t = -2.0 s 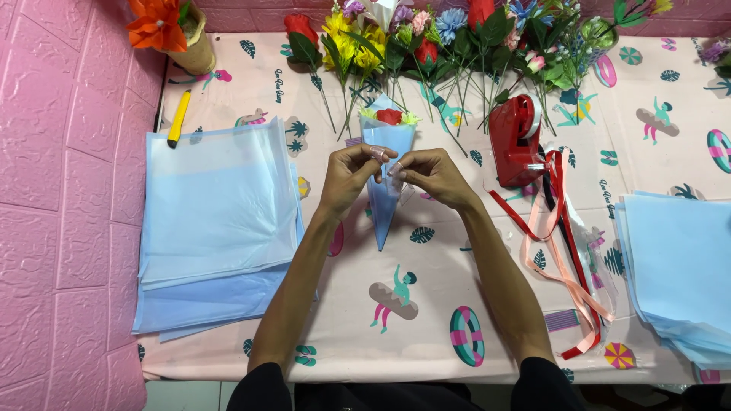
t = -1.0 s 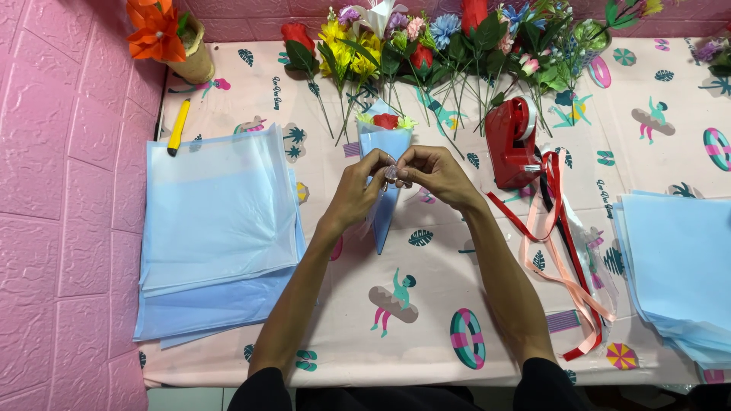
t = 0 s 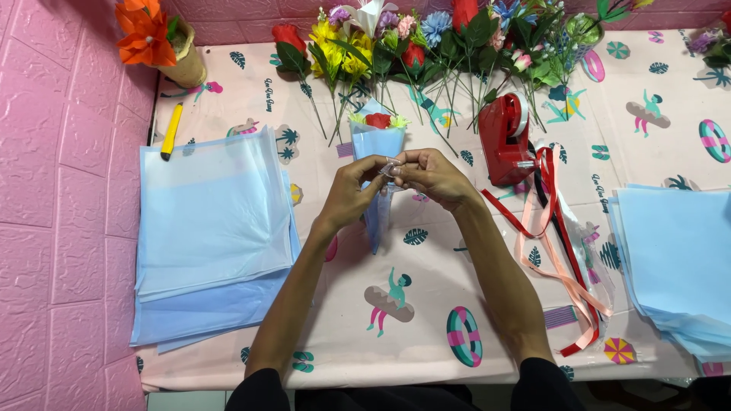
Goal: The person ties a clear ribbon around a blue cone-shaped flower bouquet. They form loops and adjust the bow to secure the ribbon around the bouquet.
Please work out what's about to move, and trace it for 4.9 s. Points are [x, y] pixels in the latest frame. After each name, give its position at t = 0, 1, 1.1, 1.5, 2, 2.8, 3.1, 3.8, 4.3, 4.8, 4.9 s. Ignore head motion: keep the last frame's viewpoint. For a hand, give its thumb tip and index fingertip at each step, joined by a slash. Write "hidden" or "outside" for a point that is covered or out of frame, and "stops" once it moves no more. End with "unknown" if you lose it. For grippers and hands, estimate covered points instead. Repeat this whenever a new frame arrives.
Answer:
clear sheer ribbon: [388, 171] [377, 187] [378, 193] [377, 185] [375, 176] [376, 168] [374, 168] [379, 175] [377, 174] [383, 181] [382, 179]
left hand: [388, 176]/[398, 166] [379, 189]/[385, 174] [379, 196]/[385, 181] [383, 187]/[377, 175] [372, 173]/[374, 164] [383, 176]/[379, 156] [374, 160]/[378, 165] [377, 168]/[382, 172] [376, 180]/[385, 179] stops
right hand: [392, 172]/[391, 171] [381, 183]/[384, 185] [382, 191]/[383, 191] [381, 183]/[381, 180] [381, 172]/[375, 144] [381, 163]/[386, 161] [377, 167]/[381, 164] [374, 179]/[389, 181] [378, 174]/[375, 157] [382, 168]/[382, 142] [383, 167]/[385, 139]

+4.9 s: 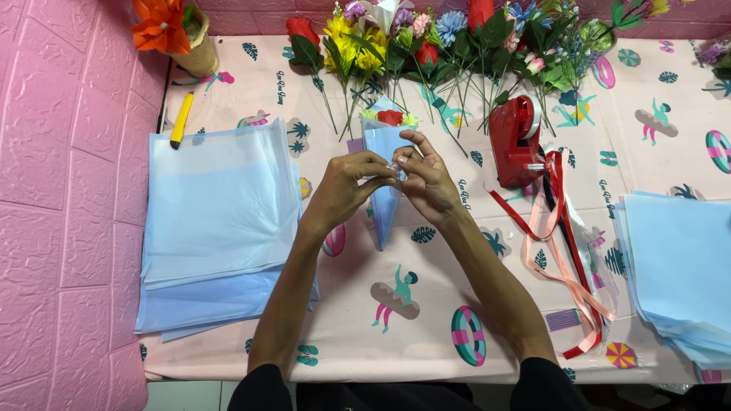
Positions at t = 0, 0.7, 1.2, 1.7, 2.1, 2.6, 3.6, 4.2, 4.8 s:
clear sheer ribbon: [397, 175] [391, 169] [372, 162] [389, 168] [394, 170] [393, 175] [391, 171] [394, 175] [393, 178]
left hand: [394, 178]/[401, 174] [380, 170]/[382, 167] [357, 156]/[356, 161] [339, 149]/[326, 134] [389, 179]/[394, 177] [383, 182]/[387, 182] [382, 179]/[383, 166] [387, 185]/[388, 175] [387, 182]/[389, 172]
right hand: [398, 163]/[400, 136] [406, 153]/[413, 139] [414, 153]/[402, 141] [403, 163]/[399, 156] [398, 169]/[398, 157] [401, 166]/[403, 163] [400, 173]/[398, 150] [406, 163]/[403, 158] [402, 177]/[394, 157]

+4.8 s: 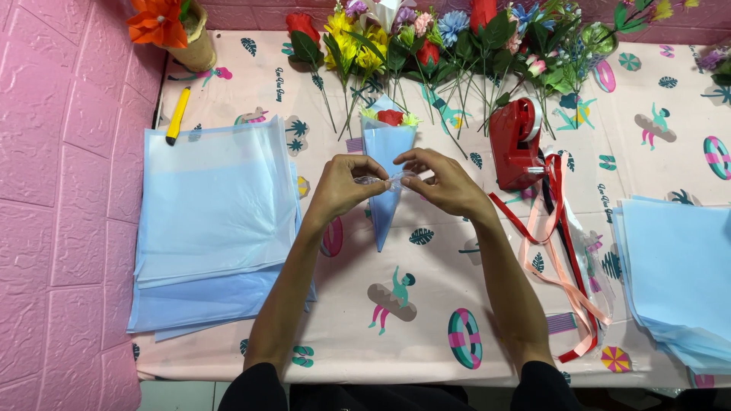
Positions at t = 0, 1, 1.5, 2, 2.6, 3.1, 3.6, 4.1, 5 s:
clear sheer ribbon: [394, 180] [384, 178] [392, 175] [391, 183] [400, 176] [397, 172] [388, 174] [387, 167] [389, 189]
left hand: [388, 185]/[390, 174] [383, 182]/[385, 180] [388, 199]/[387, 170] [383, 182]/[387, 184] [400, 194]/[393, 153] [389, 192]/[376, 145] [388, 174]/[382, 139] [369, 173]/[377, 154] [363, 181]/[380, 153]
right hand: [403, 179]/[395, 159] [403, 205]/[393, 178] [404, 174]/[402, 165] [393, 188]/[395, 180] [401, 172]/[406, 171] [404, 177]/[403, 167] [392, 184]/[391, 176] [398, 171]/[396, 170] [402, 193]/[400, 193]

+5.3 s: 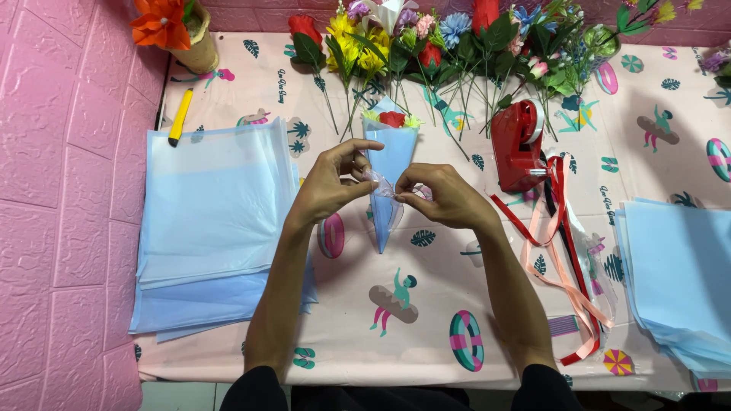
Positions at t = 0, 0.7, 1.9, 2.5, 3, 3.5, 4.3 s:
clear sheer ribbon: [387, 190] [395, 171] [393, 175] [389, 166] [393, 172] [391, 173] [390, 182]
left hand: [373, 186]/[381, 146] [382, 190]/[380, 138] [393, 186]/[391, 179] [390, 174]/[386, 167] [389, 178]/[386, 168] [393, 177]/[391, 165] [386, 189]/[390, 179]
right hand: [397, 198]/[398, 197] [407, 181]/[407, 180] [404, 169]/[402, 148] [412, 170]/[403, 160] [416, 175]/[410, 181] [397, 178]/[400, 171] [394, 179]/[392, 158]

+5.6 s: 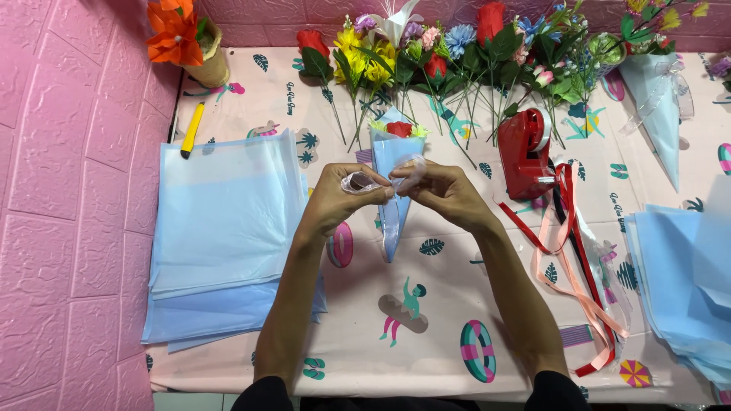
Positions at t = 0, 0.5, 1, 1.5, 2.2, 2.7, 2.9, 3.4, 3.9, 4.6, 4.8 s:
clear sheer ribbon: [394, 186] [396, 189] [409, 219] [404, 179] [392, 175] [397, 174] [409, 187] [412, 181] [411, 163] stops
left hand: [395, 194]/[390, 184] [399, 197]/[393, 190] [414, 234]/[411, 227] [408, 183]/[402, 175] [394, 176]/[388, 168] [397, 181]/[388, 165] [407, 195]/[392, 168] [409, 185]/[407, 180] [405, 199]/[405, 193] [416, 195]/[412, 177] [409, 191]/[411, 193]
right hand: [406, 193]/[397, 188] [434, 157]/[431, 163] [401, 180]/[404, 176] [402, 196]/[403, 178] [393, 199]/[397, 203] [408, 197]/[407, 169] [406, 192]/[410, 186] [408, 186]/[414, 179] [414, 162]/[415, 167] [419, 163]/[424, 169] [418, 164]/[421, 171]

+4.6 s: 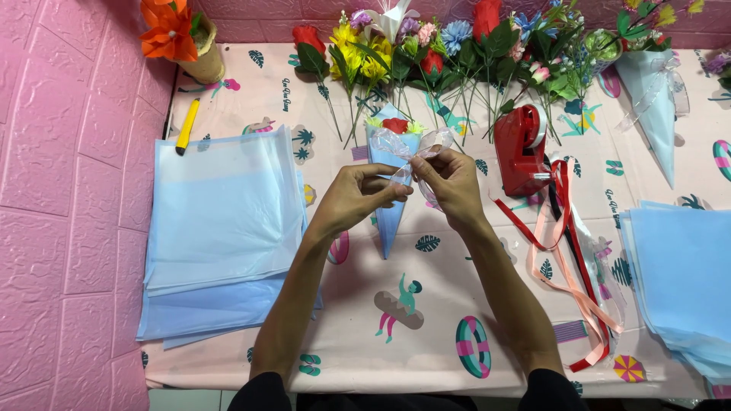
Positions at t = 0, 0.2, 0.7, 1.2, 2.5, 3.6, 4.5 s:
clear sheer ribbon: [409, 160] [409, 159] [402, 166] [393, 170] [388, 169] [385, 166] [397, 185]
left hand: [410, 190]/[407, 173] [404, 187]/[406, 189] [406, 188]/[399, 165] [404, 183]/[399, 162] [388, 174]/[386, 170] [392, 162]/[387, 157] [397, 197]/[395, 188]
right hand: [413, 159]/[418, 165] [412, 160]/[415, 167] [397, 161]/[400, 168] [390, 173]/[389, 170] [395, 185]/[400, 146] [369, 197]/[377, 168] [405, 167]/[408, 167]

